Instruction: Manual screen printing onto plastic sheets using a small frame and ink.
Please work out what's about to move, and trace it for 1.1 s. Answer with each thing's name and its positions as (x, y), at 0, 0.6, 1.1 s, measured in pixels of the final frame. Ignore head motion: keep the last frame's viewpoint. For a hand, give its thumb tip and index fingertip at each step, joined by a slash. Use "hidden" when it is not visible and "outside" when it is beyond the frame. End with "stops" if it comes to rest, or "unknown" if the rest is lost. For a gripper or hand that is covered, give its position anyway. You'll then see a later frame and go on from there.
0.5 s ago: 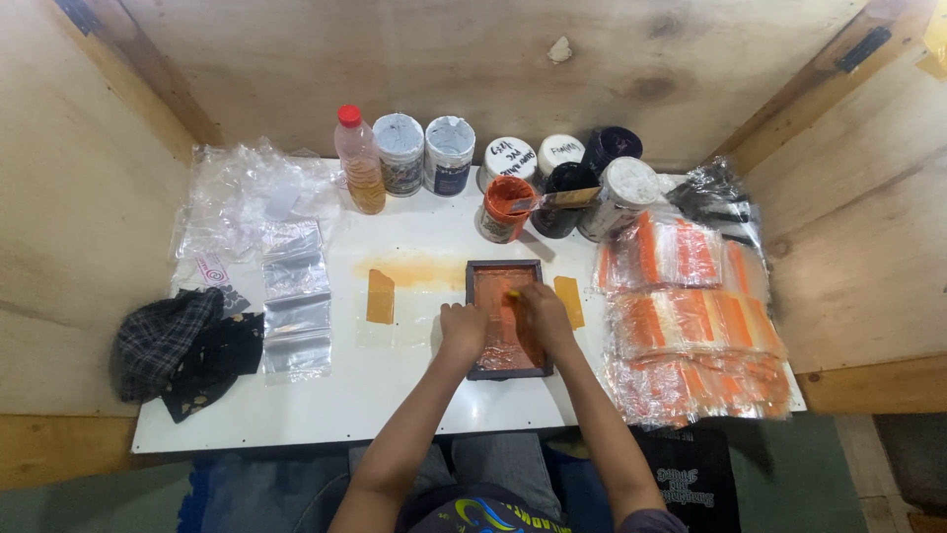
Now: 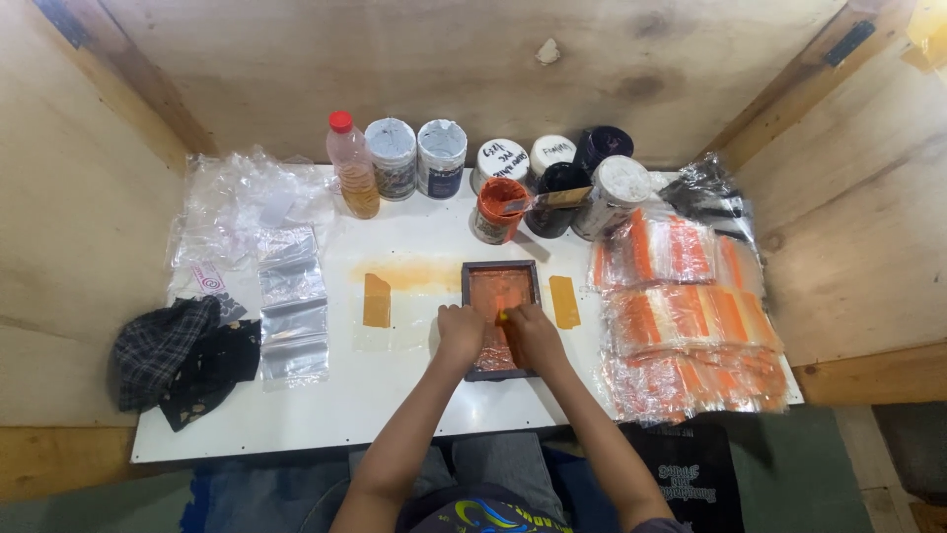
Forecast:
small yellow squeegee: (503, 317) (504, 300) (494, 298)
right hand: (504, 330)/(503, 318) (508, 301)/(506, 295) (500, 308)/(493, 297)

